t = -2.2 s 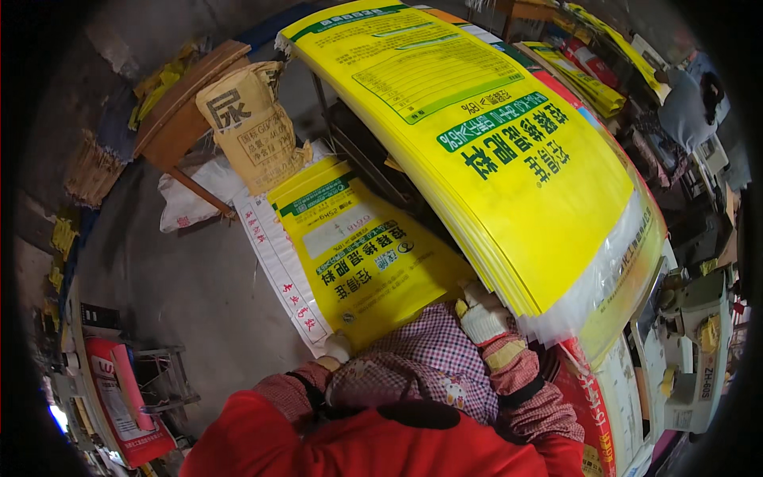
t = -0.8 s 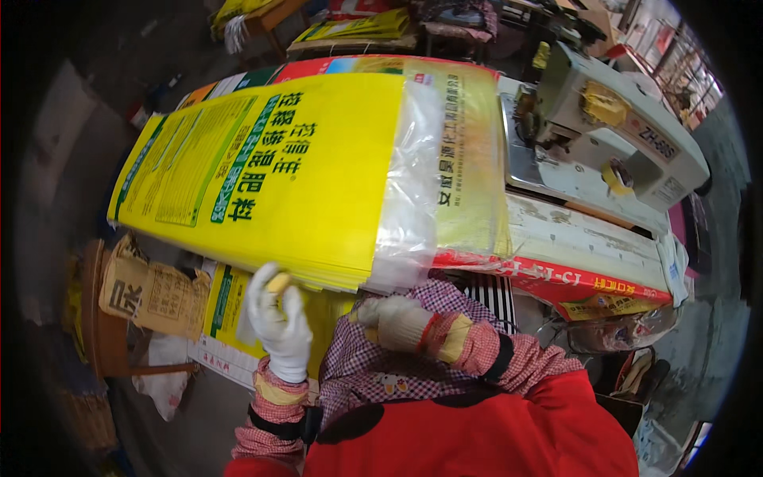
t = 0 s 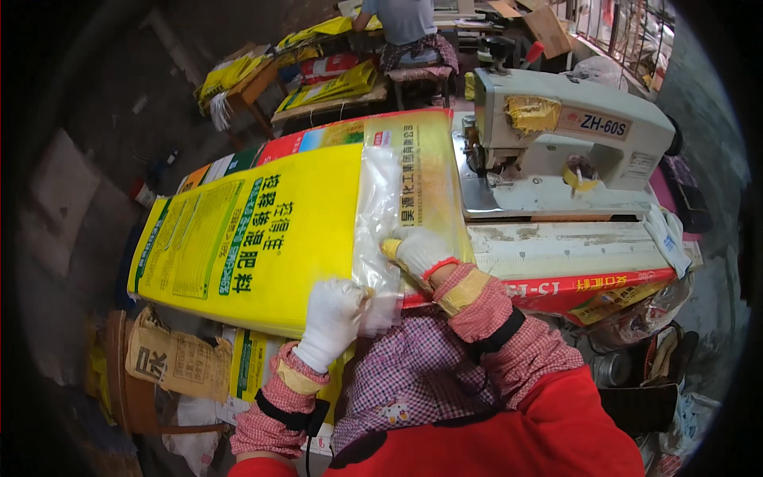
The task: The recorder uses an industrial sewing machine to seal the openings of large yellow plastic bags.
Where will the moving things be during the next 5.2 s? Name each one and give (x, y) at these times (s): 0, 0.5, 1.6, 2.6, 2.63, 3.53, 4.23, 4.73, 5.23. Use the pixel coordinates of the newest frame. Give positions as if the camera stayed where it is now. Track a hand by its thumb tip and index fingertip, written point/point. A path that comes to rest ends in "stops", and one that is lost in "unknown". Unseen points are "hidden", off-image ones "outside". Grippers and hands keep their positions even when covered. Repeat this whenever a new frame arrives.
yellow printed plastic bag: (256, 238) (249, 234) (255, 248) (259, 267) (257, 263) (313, 250) (318, 251) (353, 285) (379, 301)
left hand: (365, 304)/(362, 300) (340, 258)/(334, 258) (118, 265)/(116, 270) (300, 159)/(309, 153) (295, 153)/(303, 146) (402, 69)/(398, 68) (392, 80)/(387, 78) (425, 147)/(431, 141) (452, 164)/(454, 163)
right hand: (378, 246)/(391, 247) (321, 241)/(333, 243) (357, 175)/(345, 181) (273, 243)/(274, 241) (277, 238)/(278, 242) (453, 240)/(466, 220) (407, 249)/(409, 237) (473, 288)/(472, 284) (509, 303)/(506, 284)

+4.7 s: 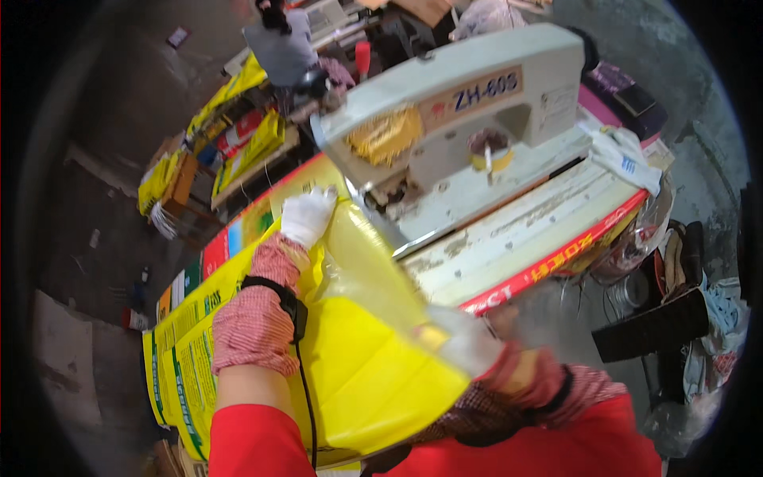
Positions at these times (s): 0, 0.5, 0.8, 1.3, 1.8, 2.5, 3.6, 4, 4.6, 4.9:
yellow printed plastic bag: (328, 352) (348, 349) (342, 346) (341, 314) (327, 292) (316, 244) (305, 263) (334, 264) (320, 254) (316, 247)
left hand: (325, 203)/(329, 193) (358, 205)/(359, 203) (356, 213)/(358, 210) (346, 186)/(341, 185) (362, 213)/(347, 200) (334, 349)/(319, 322) (260, 390)/(243, 369) (398, 408)/(379, 395) (403, 388)/(387, 370) (338, 366)/(330, 356)
right hand: (411, 337)/(412, 330) (462, 328)/(454, 307) (467, 331)/(455, 316) (441, 312)/(437, 302) (384, 246)/(386, 244) (391, 252)/(385, 242) (375, 248)/(376, 244) (373, 319)/(376, 321) (355, 280)/(361, 272) (358, 280)/(360, 273)

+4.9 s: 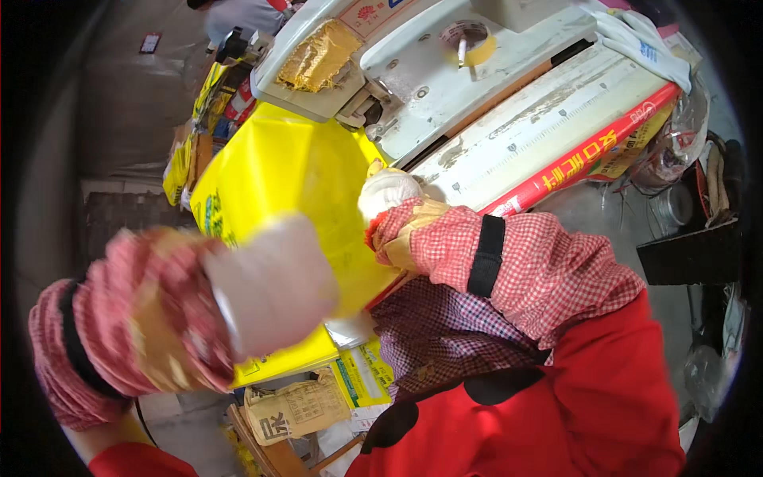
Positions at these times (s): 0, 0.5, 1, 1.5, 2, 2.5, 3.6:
yellow printed plastic bag: (292, 191) (276, 156) (283, 212) (289, 179) (289, 195) (213, 142) (180, 242)
left hand: (311, 311)/(304, 301) (298, 285)/(283, 269) (376, 348)/(367, 340) (389, 331)/(394, 295) (379, 318)/(370, 303) (326, 157)/(321, 158) (153, 281)/(103, 263)
right hand: (357, 211)/(361, 202) (337, 197)/(327, 195) (360, 160)/(345, 166) (358, 183)/(351, 184) (402, 249)/(400, 241) (344, 190)/(341, 155) (311, 227)/(307, 214)

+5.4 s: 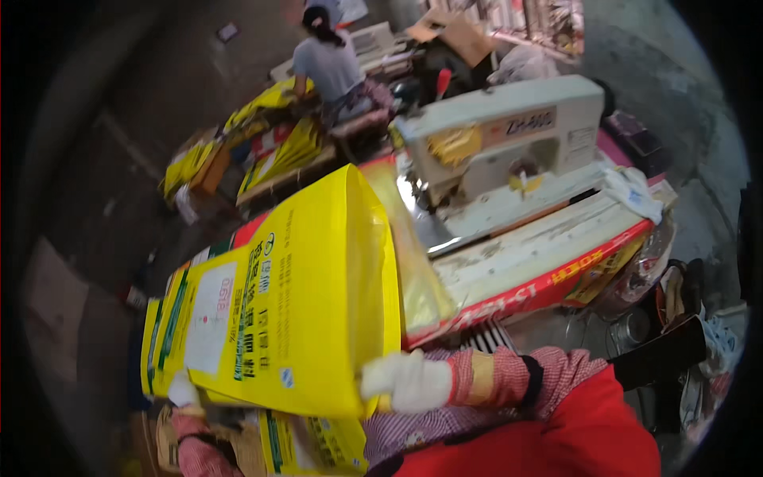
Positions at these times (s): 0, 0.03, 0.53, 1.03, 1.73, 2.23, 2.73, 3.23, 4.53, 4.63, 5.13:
yellow printed plastic bag: (292, 304) (285, 313) (292, 358) (298, 349) (285, 344) (273, 346) (267, 380) (305, 453) (324, 443) stops
yellow printed plastic bag: (277, 250) (277, 250) (277, 250) (277, 250) (277, 250) (277, 250) (277, 250) (277, 250) (277, 250) (277, 250) (262, 341)
left hand: (186, 375)/(185, 368) (182, 378)/(181, 374) (263, 274)/(265, 261) (349, 241)/(337, 256) (207, 372)/(200, 365) (291, 448)/(299, 433) (316, 464)/(312, 456) outside (385, 471)/(385, 473) (373, 448)/(374, 451) (361, 358)/(358, 352)
right hand: (379, 403)/(360, 393) (381, 411)/(359, 401) (361, 285)/(360, 275) (378, 360)/(376, 345) (407, 388)/(399, 388) (389, 320)/(373, 302) (392, 386)/(372, 374) (354, 404)/(352, 405) unknown

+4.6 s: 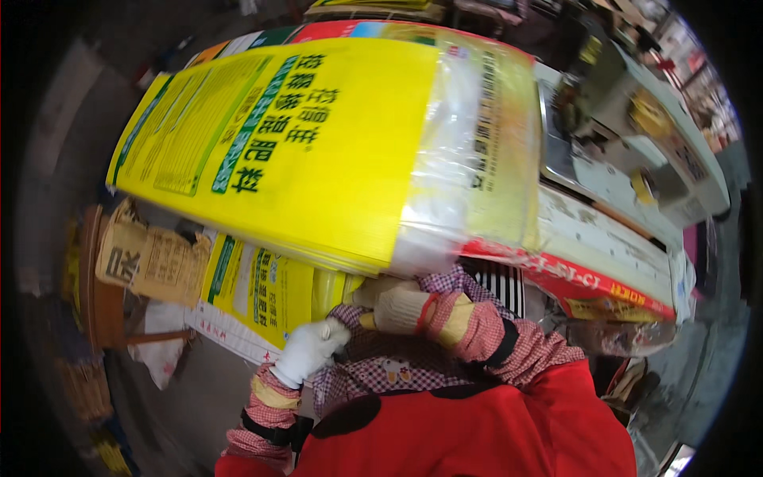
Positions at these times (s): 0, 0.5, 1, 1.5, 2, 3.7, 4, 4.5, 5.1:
yellow printed plastic bag: (274, 137) (275, 132) (271, 136) (265, 135) (294, 137) (259, 154) (289, 139) (340, 154) (335, 166)
left hand: (344, 339)/(341, 340) (417, 238)/(417, 227) (409, 297)/(414, 289) (412, 189)/(397, 177) (263, 74)/(257, 89) (379, 1)/(378, 1) outside outside outside
right hand: (363, 316)/(355, 302) (439, 294)/(424, 274) (468, 189)/(455, 197) (417, 156)/(420, 166) (434, 161)/(455, 131) (304, 182)/(291, 159) (341, 310)/(327, 290) (522, 196)/(540, 179) (477, 195)/(473, 191)

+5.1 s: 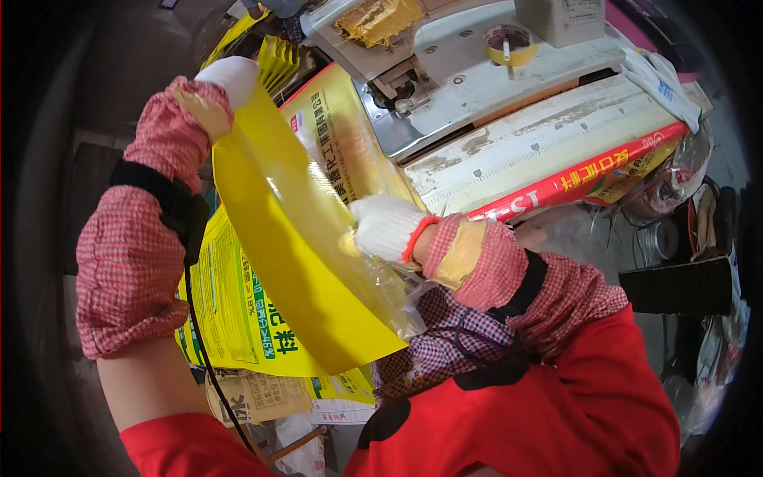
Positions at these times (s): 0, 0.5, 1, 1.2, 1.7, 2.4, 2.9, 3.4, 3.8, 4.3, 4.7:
yellow printed plastic bag: (304, 262) (357, 265) (360, 254) (356, 258) (343, 192) (328, 188) (321, 185) (314, 153) (333, 164) (326, 161) (321, 115)
left hand: (255, 72)/(246, 75) (350, 111)/(357, 102) (366, 106)/(373, 100) (349, 121)/(363, 117) (321, 55)/(324, 51) (409, 194)/(386, 153) (411, 178)/(359, 155) (317, 286)/(294, 268) (424, 324)/(421, 311) (385, 318)/(376, 299) (372, 272)/(360, 238)
right hand: (345, 238)/(357, 228) (448, 242)/(444, 239) (471, 222)/(463, 213) (473, 247)/(469, 235) (405, 160)/(399, 140) (401, 146)/(389, 133) (391, 148)/(389, 142) (382, 152)/(385, 144) (398, 245)/(390, 232) (393, 166)/(406, 161) (390, 211)/(388, 202)

